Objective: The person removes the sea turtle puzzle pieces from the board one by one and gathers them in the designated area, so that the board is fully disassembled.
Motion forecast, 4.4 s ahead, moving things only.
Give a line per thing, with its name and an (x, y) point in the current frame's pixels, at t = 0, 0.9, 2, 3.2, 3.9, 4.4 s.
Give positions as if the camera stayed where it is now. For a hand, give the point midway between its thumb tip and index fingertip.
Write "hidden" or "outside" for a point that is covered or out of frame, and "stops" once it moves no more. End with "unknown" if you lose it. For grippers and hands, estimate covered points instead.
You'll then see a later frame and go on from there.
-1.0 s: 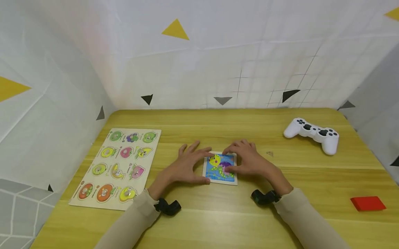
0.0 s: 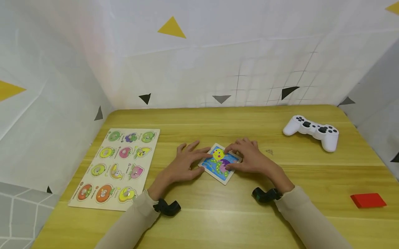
yellow and blue puzzle piece with turtle face: (217, 152) (217, 152) (217, 152) (217, 151) (222, 141) (228, 138)
right hand: (229, 161) (224, 153) (224, 152) (222, 149) (226, 139) (231, 135)

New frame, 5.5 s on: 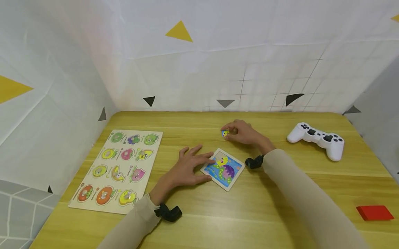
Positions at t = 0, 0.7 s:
yellow and blue puzzle piece with turtle face: (225, 133) (217, 123)
right hand: (227, 134) (218, 123)

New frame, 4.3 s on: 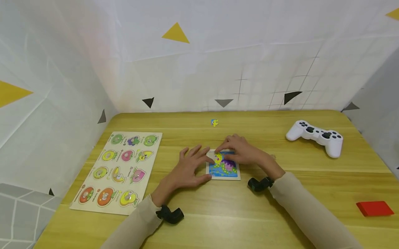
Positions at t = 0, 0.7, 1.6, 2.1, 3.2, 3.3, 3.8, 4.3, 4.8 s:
blue puzzle piece with yellow patch: (222, 156) (222, 156) (222, 156) (222, 156) (221, 156) (221, 156) (221, 155) (226, 141) (233, 131)
right hand: (224, 155) (224, 156) (225, 156) (225, 156) (226, 155) (226, 155) (226, 153) (233, 141) (240, 130)

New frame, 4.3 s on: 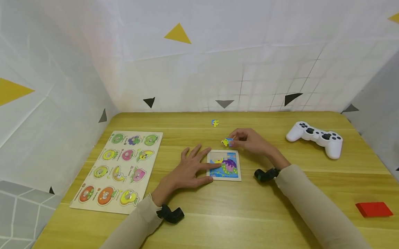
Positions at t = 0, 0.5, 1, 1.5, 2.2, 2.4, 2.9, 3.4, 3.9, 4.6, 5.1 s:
blue puzzle piece with yellow patch: (227, 142) (234, 131) (235, 132) (233, 128) (232, 124) stops
right hand: (234, 142) (240, 130) (238, 132) (237, 129) (236, 124) (236, 123) (235, 122) (235, 122) (236, 119) (239, 123) (242, 134)

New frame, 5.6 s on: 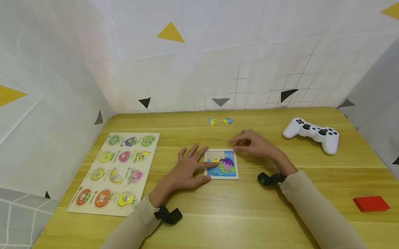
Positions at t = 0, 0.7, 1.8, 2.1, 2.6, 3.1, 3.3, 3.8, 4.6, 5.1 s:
right hand: (235, 146) (233, 158) (233, 161) (233, 161) (231, 156) (231, 157) (231, 157) (231, 156) (232, 152) (233, 152)

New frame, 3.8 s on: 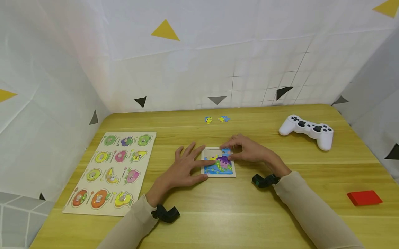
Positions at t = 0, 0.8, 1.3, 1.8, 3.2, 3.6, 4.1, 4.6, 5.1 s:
blue puzzle piece with purple edge: (226, 152) (227, 150) (227, 150) (229, 147) (240, 126) (240, 123) (240, 121) stops
right hand: (228, 154) (229, 150) (229, 150) (231, 148) (244, 126) (244, 123) (244, 121) stops

